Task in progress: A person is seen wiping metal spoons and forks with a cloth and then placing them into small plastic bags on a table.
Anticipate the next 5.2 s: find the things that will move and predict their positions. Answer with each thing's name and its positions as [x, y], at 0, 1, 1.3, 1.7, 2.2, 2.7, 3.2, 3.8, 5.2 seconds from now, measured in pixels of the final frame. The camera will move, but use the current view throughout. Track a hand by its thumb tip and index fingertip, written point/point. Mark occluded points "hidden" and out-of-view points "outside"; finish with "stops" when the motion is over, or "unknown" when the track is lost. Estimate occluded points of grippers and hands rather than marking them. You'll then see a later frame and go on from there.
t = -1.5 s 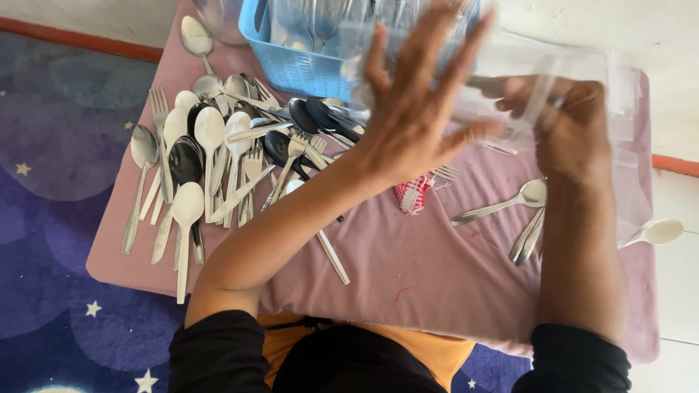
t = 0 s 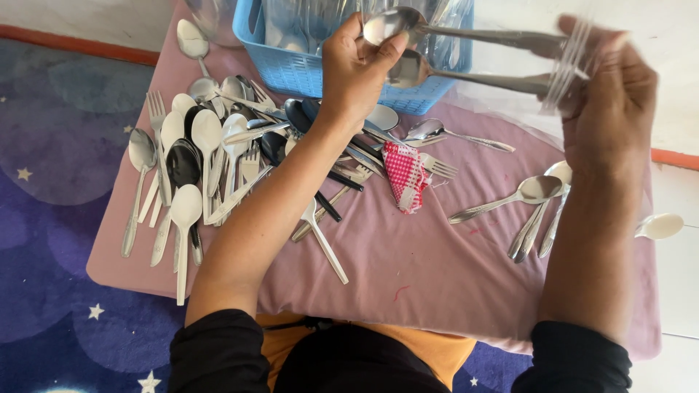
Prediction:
clear plastic bag with two spoons: [481, 59] [427, 194] [422, 184] [421, 188] [469, 105] [316, 13] [318, 20] [317, 29] [317, 29]
left hand: [406, 35]/[396, 29] [458, 126]/[450, 121] [443, 128]/[442, 122] [440, 129]/[437, 130] [434, 118]/[437, 117] [377, 23]/[386, 5] [344, 63]/[349, 49] [386, 25]/[405, 7] [484, 151]/[478, 134]
right hand: [615, 35]/[561, 26] [468, 143]/[459, 136] [454, 134]/[460, 132] [450, 134]/[457, 132] [552, 60]/[556, 51] [542, 59]/[544, 47] [544, 57]/[546, 47] [539, 64]/[542, 53] [488, 101]/[481, 81]

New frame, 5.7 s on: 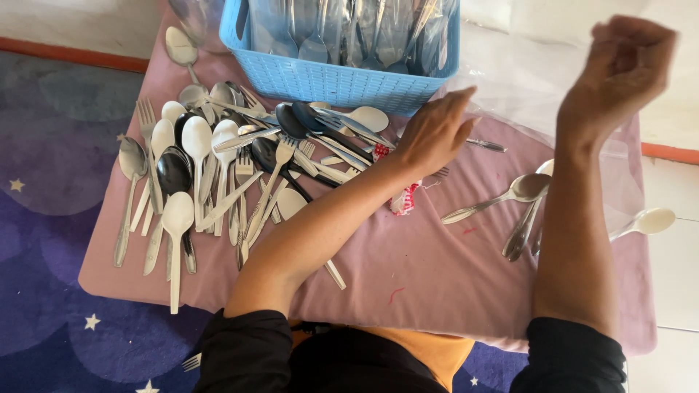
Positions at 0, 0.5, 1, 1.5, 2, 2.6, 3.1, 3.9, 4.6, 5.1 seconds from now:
clear plastic zip bag: [530, 76] [553, 65] [550, 66] [547, 68] [534, 65] [520, 61] [488, 63] [488, 47] [513, 58] [483, 52]
stack of clear plastic bags: [568, 71] [620, 35] [626, 31] [624, 33] [614, 35] [575, 35] [538, 65] stops
left hand: [475, 118]/[474, 87] [493, 128]/[492, 113] [485, 112]/[497, 100] [489, 119]/[497, 109] [486, 117]/[497, 107] [489, 109]/[492, 98] [487, 87]/[498, 82] [501, 81]/[487, 106] outside [496, 65]/outside
right hand: [609, 28]/[615, 28] [664, 43]/[688, 24] [659, 46]/[694, 24] [644, 53]/[690, 28] [629, 43]/[657, 29] [597, 38]/[609, 20] [493, 79]/[514, 66] [542, 64]/[517, 47] [558, 67]/[592, 36] [497, 105]/[556, 27]

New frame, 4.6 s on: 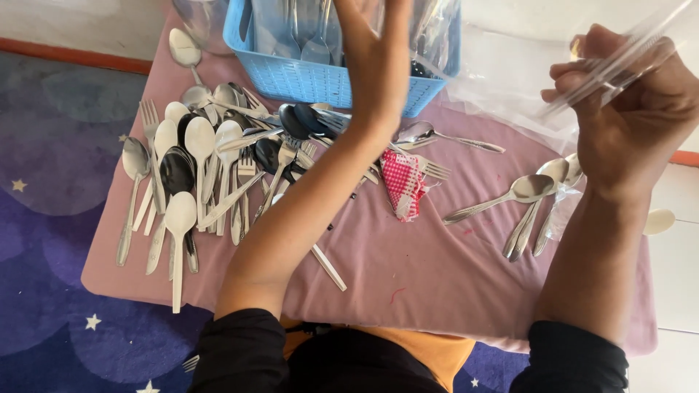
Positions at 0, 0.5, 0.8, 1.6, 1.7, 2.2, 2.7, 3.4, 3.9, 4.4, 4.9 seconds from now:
clear plastic zip bag: [513, 60] [484, 54] [410, 73] [364, 88] [364, 87] [354, 77] [360, 79] [385, 79] [379, 77] [389, 72] [387, 71]
metal spoon: [450, 138] [450, 138] [450, 138] [450, 138] [453, 135] [511, 76] [512, 69] [471, 63] [389, 89] [356, 90] [348, 89]
left hand: outside [498, 67]/outside [477, 176]/[525, 24] [438, 134]/[462, 31] [437, 132]/[464, 31] [421, 115]/[448, 17] [421, 98]/[459, 8] [444, 82]/[498, 26] [452, 65]/[498, 17] [469, 72]/[514, 26] [470, 68]/[521, 23]
right hand: [558, 69]/[591, 39] [498, 107]/[556, 30] [473, 125]/[491, 81] [477, 142]/[480, 129] [476, 152]/[480, 144] [561, 68]/[558, 70] [578, 61]/[557, 64] [559, 49]/[530, 51] [504, 85]/[509, 77] [468, 98]/[475, 76] [475, 88]/[463, 86]

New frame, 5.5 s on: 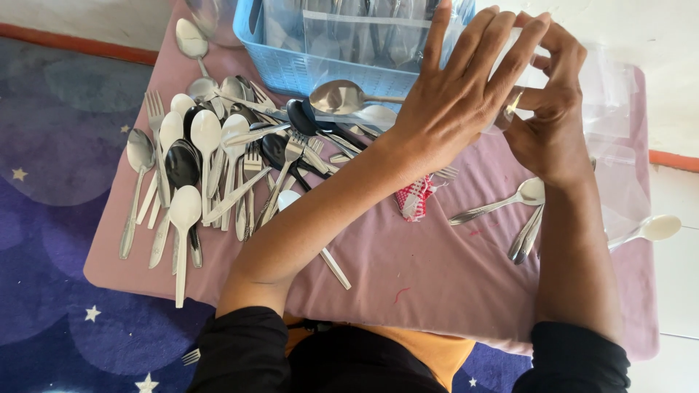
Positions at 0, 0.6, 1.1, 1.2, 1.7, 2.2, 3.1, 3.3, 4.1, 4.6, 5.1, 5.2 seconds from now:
clear plastic zip bag: [399, 70] [403, 83] [399, 81] [397, 80] [394, 78] [394, 76] [371, 88] [372, 86] [396, 84] [408, 82] [468, 139] [474, 171]
metal spoon: [398, 100] [397, 116] [394, 115] [392, 114] [391, 112] [391, 111] [376, 113] [379, 114] [398, 113] [406, 115] [462, 162] [471, 184]
metal spoon: [533, 229] [533, 229] [529, 224] [527, 220] [496, 140] [498, 141] [558, 60] [526, 78] [412, 82] [407, 78] [444, 144] [452, 158]
metal spoon: [503, 202] [503, 202] [504, 200] [503, 198] [449, 187] stops
metal spoon: [526, 227] [526, 227] [527, 225] [522, 220] [482, 170] stops
left hand: [492, 65]/[542, 21] [463, 104]/[528, 40] [453, 101]/[526, 35] [454, 99]/[526, 34] [450, 87]/[524, 25] [451, 84]/[525, 23] [436, 76]/outside [442, 85]/outside [463, 84]/[522, 17] [485, 82]/[545, 39] [530, 172]/[521, 40] [521, 160]/[509, 70]
right hand: [474, 103]/[478, 104] [523, 134]/[525, 117] [551, 179]/[552, 169] [547, 171]/[547, 169] [509, 121]/[509, 121] [500, 149]/[508, 145] [645, 43]/[636, 37] [580, 72]/[590, 39] [497, 106]/[508, 101] [506, 111]/[490, 78] [509, 127]/[505, 118] [520, 144]/[511, 136]

